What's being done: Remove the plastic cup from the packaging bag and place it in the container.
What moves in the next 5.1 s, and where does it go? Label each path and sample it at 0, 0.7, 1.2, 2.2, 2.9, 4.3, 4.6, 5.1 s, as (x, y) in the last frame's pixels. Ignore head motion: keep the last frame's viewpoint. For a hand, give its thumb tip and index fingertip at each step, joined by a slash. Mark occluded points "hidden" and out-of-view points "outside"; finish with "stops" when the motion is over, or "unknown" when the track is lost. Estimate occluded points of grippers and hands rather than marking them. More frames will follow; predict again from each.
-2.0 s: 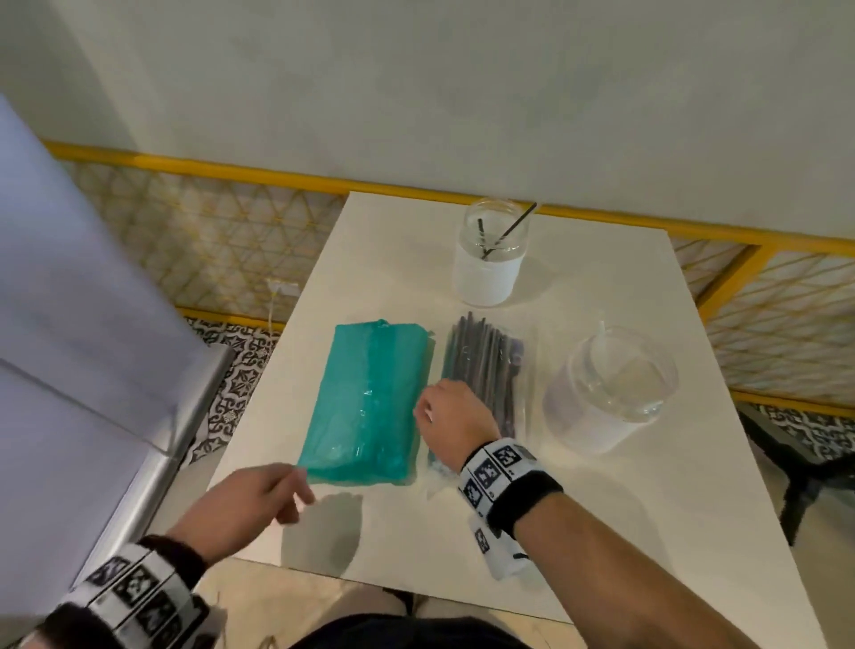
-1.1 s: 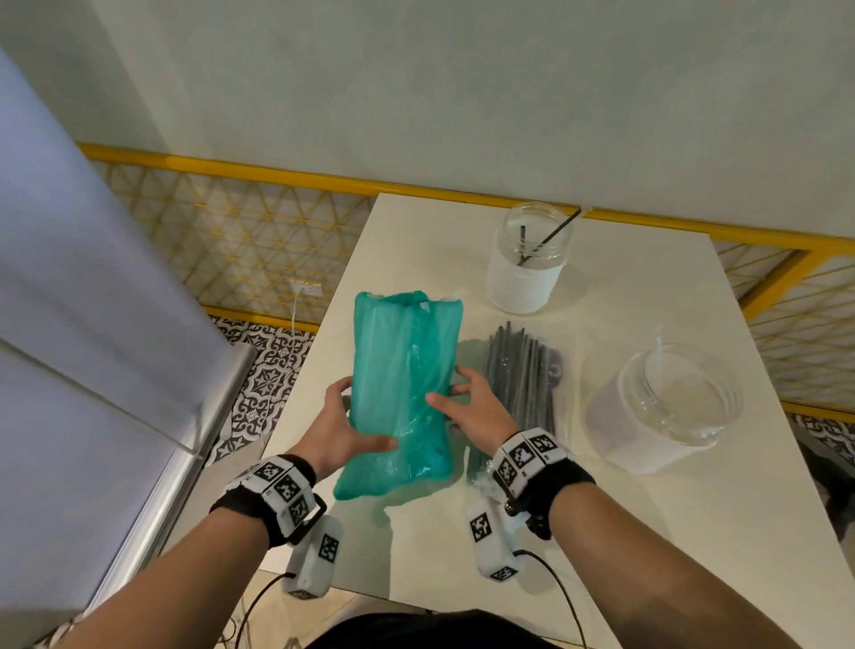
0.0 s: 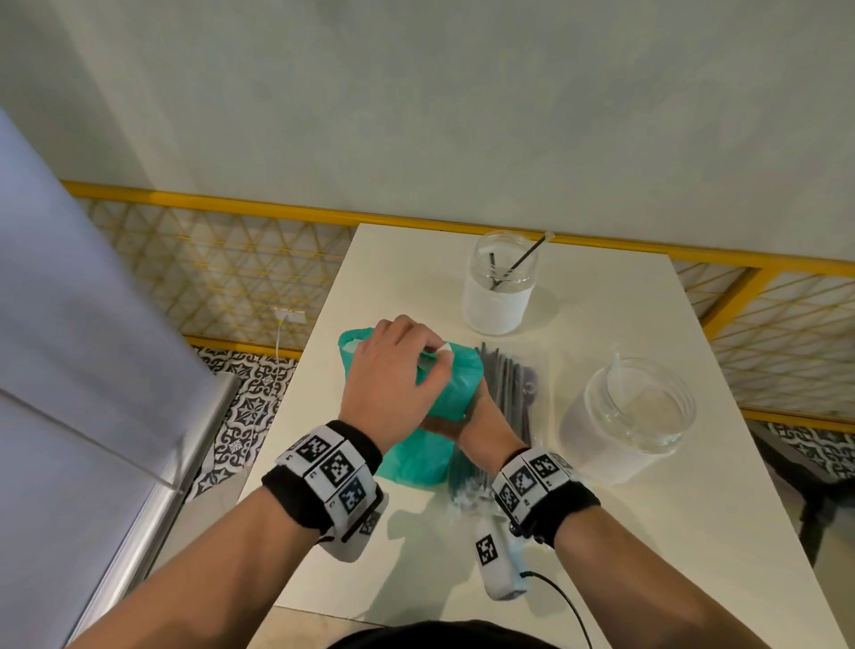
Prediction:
green plastic bag: (427, 408) (408, 415) (423, 403) (420, 399) (424, 401) (425, 409) stops
strip of white tape: (413, 340) (395, 341) (319, 339) hidden (382, 389) (365, 413) (374, 413) (376, 407)
left hand: (447, 352)/(438, 354) (366, 322)/(364, 329) (267, 336)/(278, 344) (377, 337)/(361, 333) (372, 385)/(390, 387) (376, 411)/(311, 373) (386, 401)/(335, 386) (381, 403)/(382, 387)
right hand: (416, 421)/(439, 362) (419, 360)/(420, 348) (478, 337)/(480, 336) (469, 340)/(454, 326) (477, 344)/(462, 342) (454, 321)/(446, 322) (449, 325)/(440, 326) (446, 330)/(438, 334)

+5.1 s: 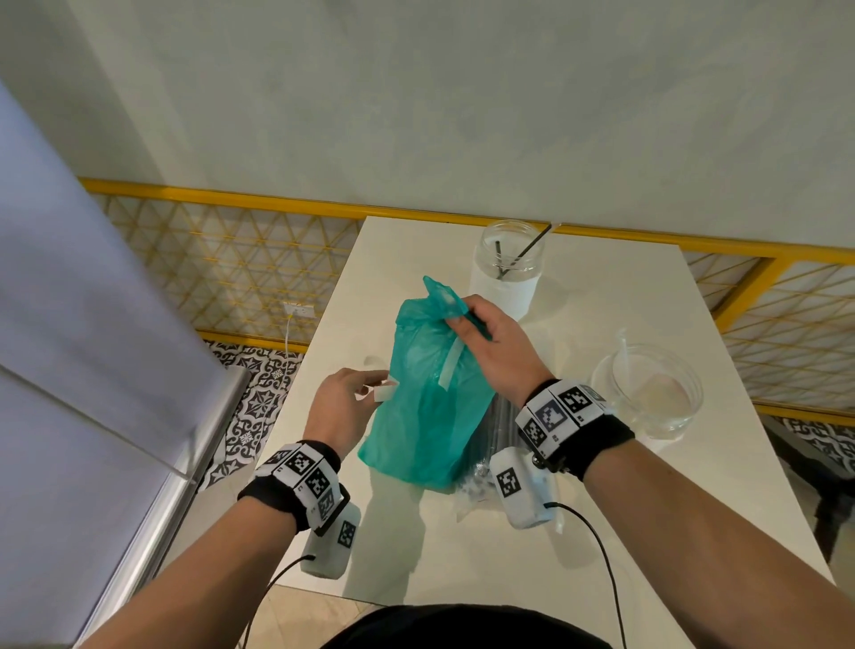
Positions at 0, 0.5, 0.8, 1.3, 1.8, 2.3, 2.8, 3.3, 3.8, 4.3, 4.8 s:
green plastic bag: (430, 392) (427, 388) (416, 358) (429, 372) (423, 366) (422, 366) (414, 392) (402, 394) (407, 407) (411, 413) (415, 418)
strip of white tape: (382, 392) (402, 416) (393, 392) (403, 400) (388, 404) (391, 411) (374, 440) hidden hidden hidden hidden
left hand: (386, 389)/(387, 373) (409, 416)/(405, 384) (391, 385)/(381, 358) (404, 388)/(376, 305) (369, 284)/(400, 276) (377, 328)/(385, 258) (360, 339)/(380, 326) (377, 353)/(376, 322) (391, 428)/(390, 333) (393, 430)/(375, 353) (414, 446)/(380, 351)
right hand: (450, 313)/(442, 317) (446, 277)/(430, 284) (496, 221)/(479, 231) (472, 299)/(475, 262) (472, 280)/(459, 276) (490, 342)/(449, 311) (474, 364)/(439, 335) (444, 372)/(421, 375) (440, 417)/(433, 342) (426, 415)/(445, 335) (446, 403)/(456, 338)

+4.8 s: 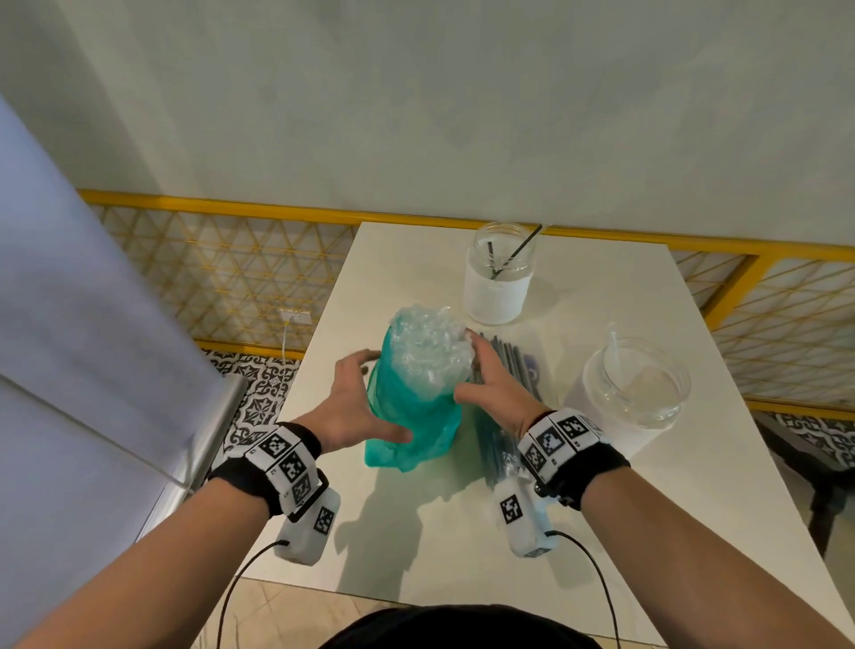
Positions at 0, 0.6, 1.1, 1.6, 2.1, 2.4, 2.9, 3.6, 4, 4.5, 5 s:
green plastic bag: (413, 412) (418, 446) (442, 431) (523, 411) (547, 407) (550, 400) (551, 400) (532, 413) (535, 411) (547, 402) (555, 404)
bunch of clear wrapped straws: hidden hidden (494, 338) (592, 311) (736, 263) (757, 269) (655, 341) (670, 335) (670, 335) hidden hidden
bunch of clear wrapped straws: hidden hidden hidden hidden hidden hidden hidden hidden (590, 332) (822, 258) (754, 304)
left hand: (413, 439)/(378, 349) (442, 435)/(407, 339) (459, 378)/(429, 327) (543, 355)/(506, 310) (576, 358)/(539, 299) (571, 353)/(532, 298) (571, 360)/(536, 300) (553, 379)/(540, 319) (560, 369)/(546, 321) (562, 357)/(528, 299) (576, 367)/(533, 308)
right hand: (443, 397)/(452, 334) (430, 395)/(443, 350) (464, 362)/(475, 335) (550, 319)/(561, 300) (692, 215)/(698, 216) (729, 217)/(743, 209) (622, 347)/(689, 310) (542, 369)/(547, 303) (555, 342)/(560, 327) (797, 218)/(817, 202) (726, 267)/(724, 259)

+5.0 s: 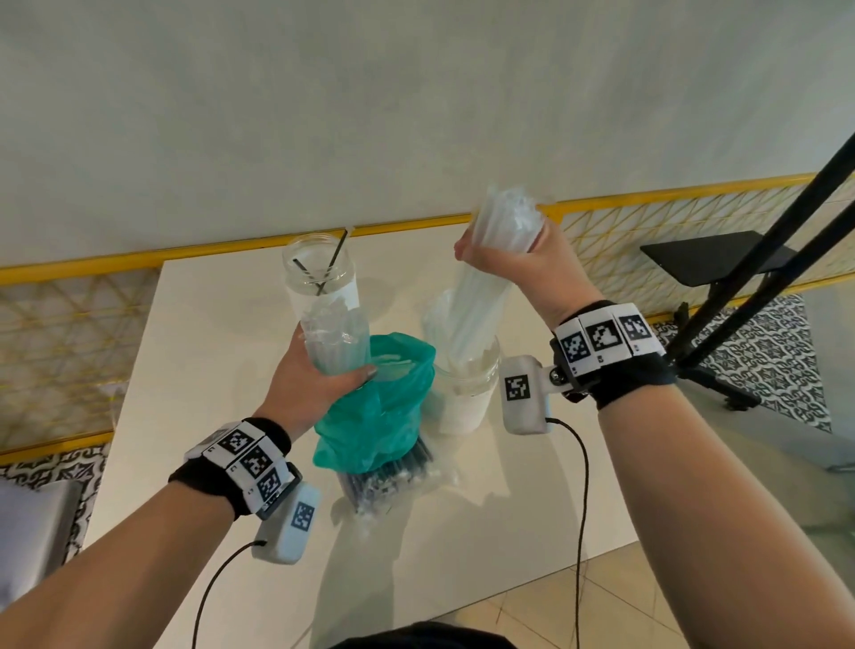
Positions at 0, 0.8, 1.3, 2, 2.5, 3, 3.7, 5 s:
green plastic bag: (378, 409) (368, 409) (351, 437) (363, 414) (374, 412) (395, 427) (390, 404) (374, 393)
bunch of clear wrapped straws: (488, 278) (456, 334) (456, 334) hidden hidden hidden hidden hidden
bunch of clear wrapped straws: (337, 337) (330, 342) (342, 347) (423, 290) (475, 275) (487, 284) hidden hidden
bunch of clear wrapped straws: hidden hidden hidden (316, 342) (341, 346) (415, 366) (377, 329) (448, 264)
left hand: (383, 369)/(337, 321) (372, 370)/(340, 329) (362, 397)/(333, 349) (346, 365)/(334, 352) (363, 369)/(355, 357) (412, 392)/(431, 366) (396, 355)/(390, 340) (361, 398)/(337, 355)
right hand: (462, 249)/(469, 240) (465, 322)/(459, 298) (319, 392)/(342, 339) (385, 292)/(393, 282) (439, 280)/(451, 264) (457, 274)/(470, 271) (450, 321)/(448, 291) (411, 254)/(435, 284)

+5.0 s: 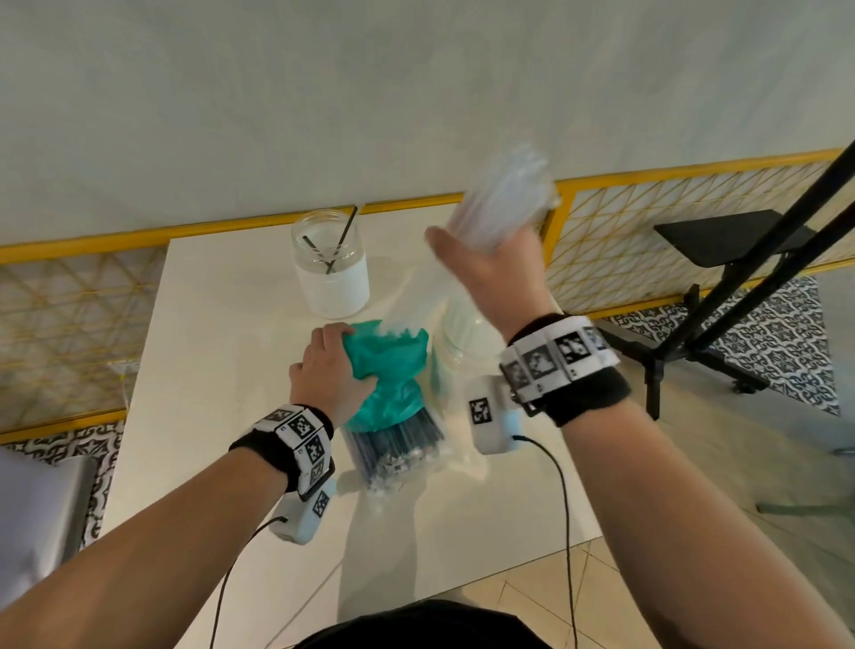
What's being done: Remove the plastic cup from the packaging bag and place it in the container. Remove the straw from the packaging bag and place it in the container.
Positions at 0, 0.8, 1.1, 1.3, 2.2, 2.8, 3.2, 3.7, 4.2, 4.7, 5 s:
green plastic bag: (387, 372) (362, 344) (362, 344) (362, 344) (403, 364) (385, 362) (415, 398) (499, 418) (492, 425) stops
clear zip bag of black straws: (395, 444) (395, 444) (395, 444) (395, 444) (395, 444) (395, 444) (395, 444) (378, 406) (325, 414) (287, 426) (274, 434)
bunch of clear wrapped straws: (470, 238) (543, 251) (526, 290) (513, 291) (496, 276) stops
left hand: (374, 377)/(349, 333) (457, 349)/(459, 348) (461, 350)/(455, 350) (461, 348)/(456, 349) (420, 369)/(421, 321) (361, 371)/(371, 340) (397, 377)/(384, 366) (386, 435)/(334, 412) (303, 455)/(282, 457) (252, 446)/(256, 448) (241, 428)/(242, 420)
right hand: (430, 228)/(454, 260) (515, 241)/(543, 270) (495, 290)/(508, 309) (478, 301)/(519, 283) (479, 347)/(495, 285) (384, 403)/(400, 322) (437, 397)/(427, 366) (472, 434)/(508, 403) (403, 439)/(380, 418) (312, 424)/(318, 422) (283, 379)/(283, 383)

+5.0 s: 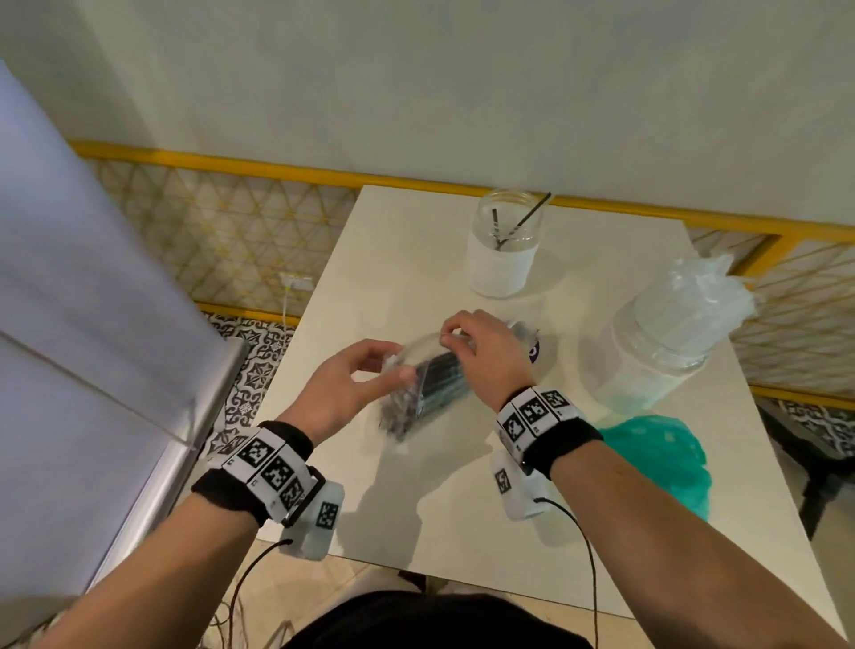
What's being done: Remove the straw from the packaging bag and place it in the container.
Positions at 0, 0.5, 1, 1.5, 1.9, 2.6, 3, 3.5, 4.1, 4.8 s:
clear zip bag of black straws: (448, 379) (451, 379) (447, 367) (390, 379) (405, 375) (381, 337) (383, 352) (405, 372) (423, 370) (416, 378)
small glass jar with white label: (504, 245) (504, 245) (504, 245) (504, 245) (504, 245) (493, 240) (488, 297) (502, 340) (500, 330) (500, 330)
long black straw: (524, 221) (524, 221) (524, 221) (524, 221) (524, 221) (534, 208) (515, 277) (529, 317) (515, 310) (497, 300)
left hand: (413, 362)/(407, 357) (373, 350)/(367, 350) (369, 326)/(373, 330) (265, 330)/(274, 332) (366, 383)/(356, 364) (349, 348)/(352, 347) (353, 360)/(365, 354) (404, 379)/(409, 377) (432, 383)/(434, 376) (405, 365)/(417, 358)
right hand: (446, 334)/(443, 337) (425, 351)/(419, 336) (389, 332)/(388, 334) (483, 357)/(480, 360) (486, 344)/(482, 342) (508, 233)/(507, 225) (510, 294)/(504, 295) (483, 349)/(567, 299) (461, 296)/(468, 294) (424, 345)/(434, 340)

